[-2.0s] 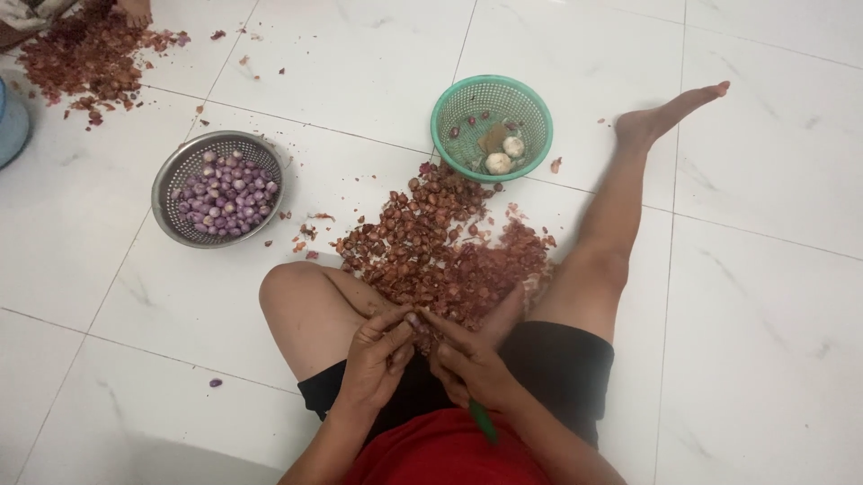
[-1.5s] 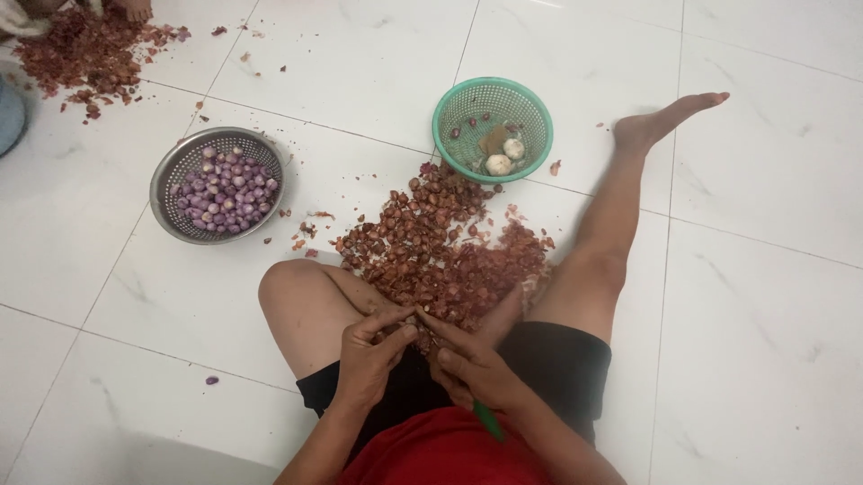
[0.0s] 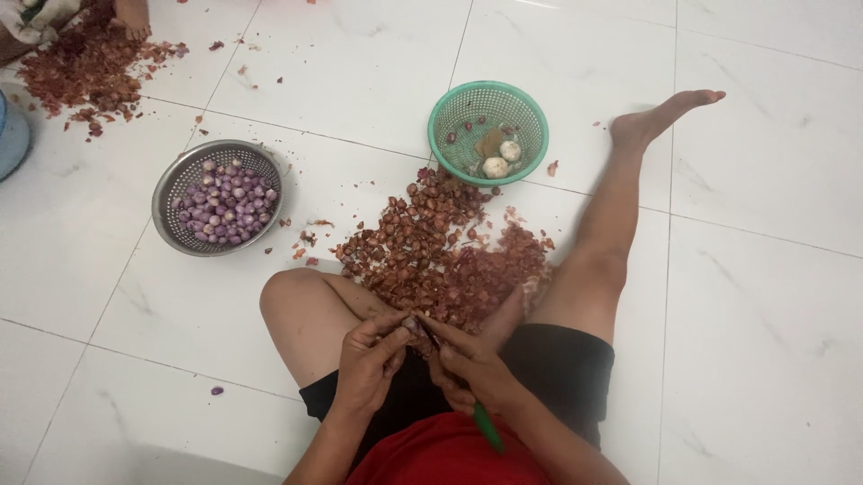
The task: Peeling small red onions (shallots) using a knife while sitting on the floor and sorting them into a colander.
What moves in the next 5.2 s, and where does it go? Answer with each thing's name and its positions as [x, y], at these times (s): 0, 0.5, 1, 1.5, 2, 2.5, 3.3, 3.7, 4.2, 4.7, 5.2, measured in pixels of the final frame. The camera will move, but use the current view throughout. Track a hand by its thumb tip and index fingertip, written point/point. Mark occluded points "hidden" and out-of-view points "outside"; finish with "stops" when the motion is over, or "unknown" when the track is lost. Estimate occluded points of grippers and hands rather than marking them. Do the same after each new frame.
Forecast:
green-handled knife: [484, 420] [483, 420] [479, 417] [479, 416] [471, 405] [472, 414] [484, 414] [485, 402] [495, 420] stops
left hand: [404, 335]/[406, 316] [403, 332]/[407, 310] [405, 328]/[412, 313] [399, 328]/[404, 313] [257, 246]/[267, 238] [359, 298]/[359, 269] [392, 314]/[415, 308] [417, 335]/[420, 306] [414, 339]/[410, 328] [417, 346]/[412, 324] [421, 345]/[418, 323]
right hand: [440, 350]/[419, 317] [440, 350]/[417, 318] [440, 345]/[424, 308] [442, 345]/[423, 305] [441, 328]/[429, 300] [432, 345]/[425, 301] [442, 347]/[429, 308] [461, 330]/[459, 295] [445, 359]/[425, 321] [442, 371]/[427, 319] [444, 372]/[432, 315]

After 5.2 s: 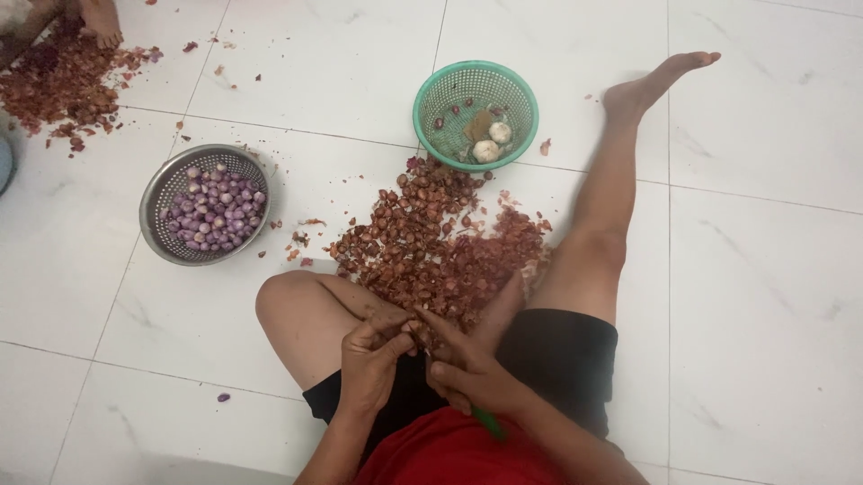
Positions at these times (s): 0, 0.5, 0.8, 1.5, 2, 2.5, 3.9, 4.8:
right hand: [431, 367]/[419, 309] [434, 359]/[414, 317] [431, 349]/[416, 322] [430, 345]/[418, 323] [443, 344]/[435, 297] [432, 349]/[419, 323] [427, 370]/[412, 322] [436, 361]/[418, 310]

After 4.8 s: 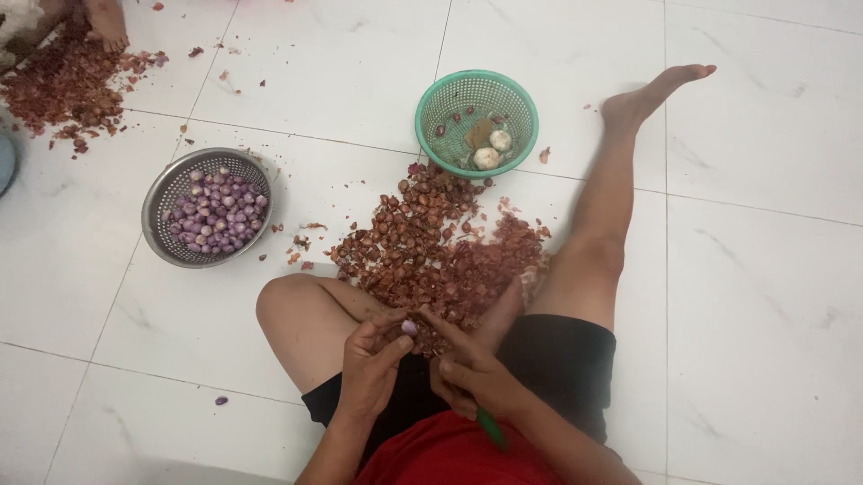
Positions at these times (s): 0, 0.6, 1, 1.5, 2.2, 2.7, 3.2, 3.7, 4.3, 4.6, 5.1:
left hand: [408, 343]/[403, 314] [410, 344]/[404, 317] [410, 342]/[406, 315] [411, 343]/[402, 325] [409, 344]/[403, 321] [410, 344]/[400, 329] [410, 343]/[405, 314] [406, 339]/[407, 316] [395, 325]/[405, 311] [402, 331]/[410, 322] [403, 332]/[410, 321]

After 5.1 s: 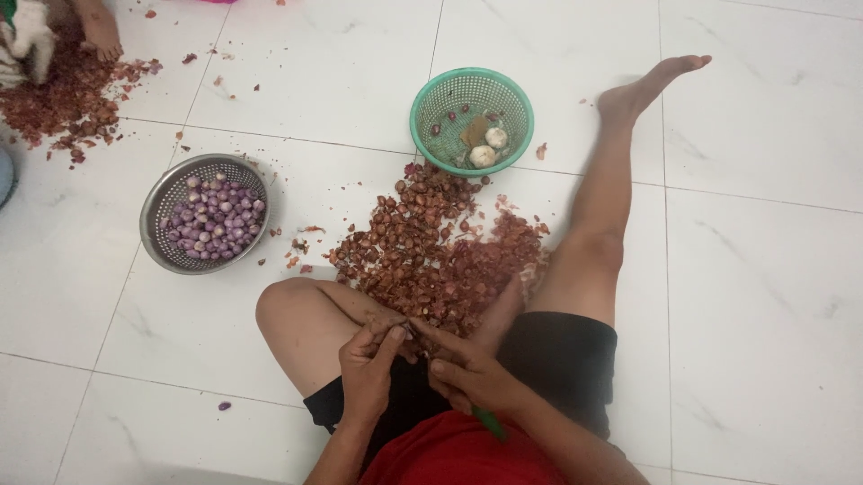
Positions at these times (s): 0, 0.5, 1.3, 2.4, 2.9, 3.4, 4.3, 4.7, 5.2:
green-handled knife: [485, 419] [484, 421] [487, 411] [480, 367] [473, 363] [478, 418] [481, 424] [482, 433] [478, 416]
small shallot: hidden hidden hidden hidden [385, 257] [406, 323] [408, 320] [411, 327] [419, 332]
left hand: [399, 333]/[406, 321] [399, 334]/[405, 321] [401, 340]/[402, 313] [364, 253]/[368, 255] [389, 268]/[384, 250] [409, 334]/[405, 314] [403, 331]/[402, 310] [412, 338]/[408, 324] [419, 342]/[416, 329]
right hand: [431, 362]/[413, 320] [429, 363]/[413, 320] [444, 350]/[430, 307] [452, 300]/[448, 285] [439, 306]/[431, 276] [429, 358]/[416, 317] [444, 357]/[430, 305] [430, 368]/[420, 319] [444, 337]/[430, 312]

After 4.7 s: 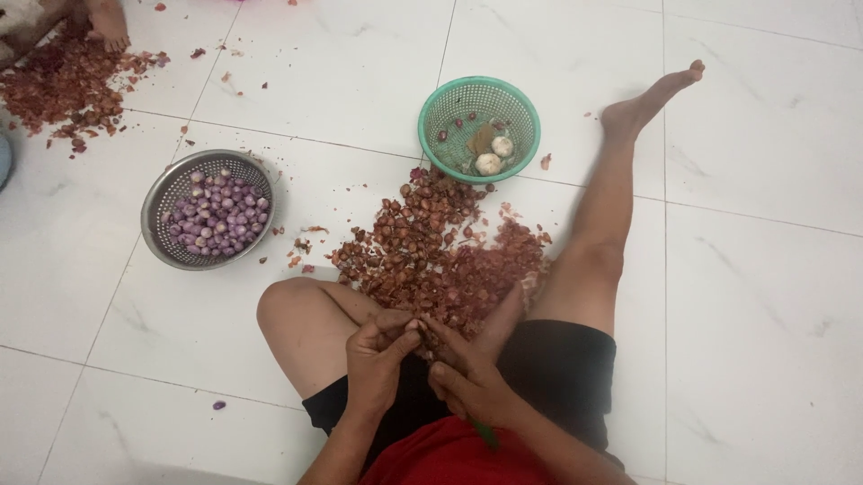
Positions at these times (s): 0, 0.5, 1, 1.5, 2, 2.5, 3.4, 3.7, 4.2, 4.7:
green-handled knife: [483, 431] [478, 415] [487, 423] [488, 424] [485, 411] [484, 423] [486, 427] [489, 430] [495, 416] [490, 425]
right hand: [432, 366]/[423, 319] [446, 336]/[432, 312] [434, 367]/[427, 309] [437, 366]/[418, 319] [453, 336]/[443, 297] [437, 359]/[422, 312] [434, 371]/[421, 320] [431, 370]/[419, 322] [452, 347]/[439, 307] [439, 364]/[419, 325]

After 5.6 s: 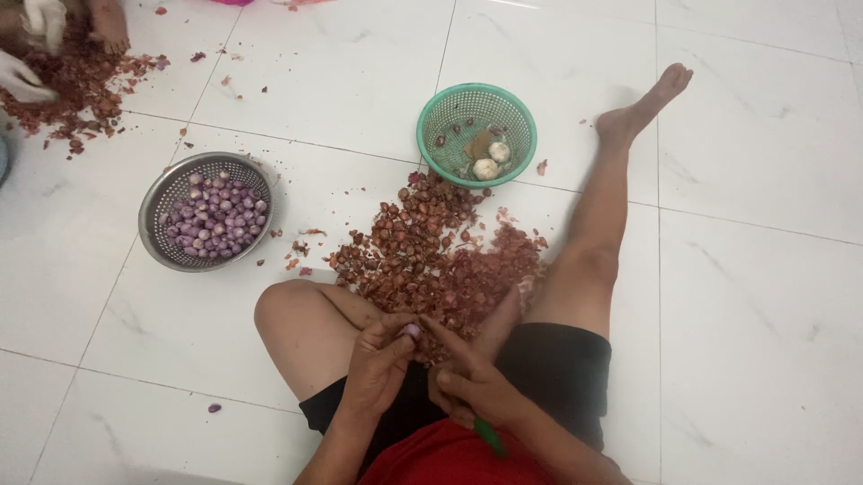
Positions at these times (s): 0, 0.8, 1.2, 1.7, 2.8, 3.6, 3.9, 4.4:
green-handled knife: [485, 431] [488, 423] [490, 429] [491, 427] [489, 430] [492, 423] [490, 421] [484, 404]
small shallot: [410, 331] [413, 329] [413, 331] [413, 329] [413, 328] [419, 328] [413, 325] [326, 277]
left hand: [411, 343]/[412, 319] [407, 335]/[415, 310] [409, 344]/[411, 319] [411, 345]/[409, 317] [412, 346]/[405, 317] [410, 341]/[412, 315] [400, 330]/[408, 309] [316, 276]/[327, 273]
right hand: [437, 375]/[421, 319] [452, 352]/[432, 316] [437, 375]/[417, 324] [441, 373]/[420, 324] [440, 371]/[426, 319] [453, 352]/[430, 316] [455, 344]/[439, 307] [459, 327]/[451, 300]

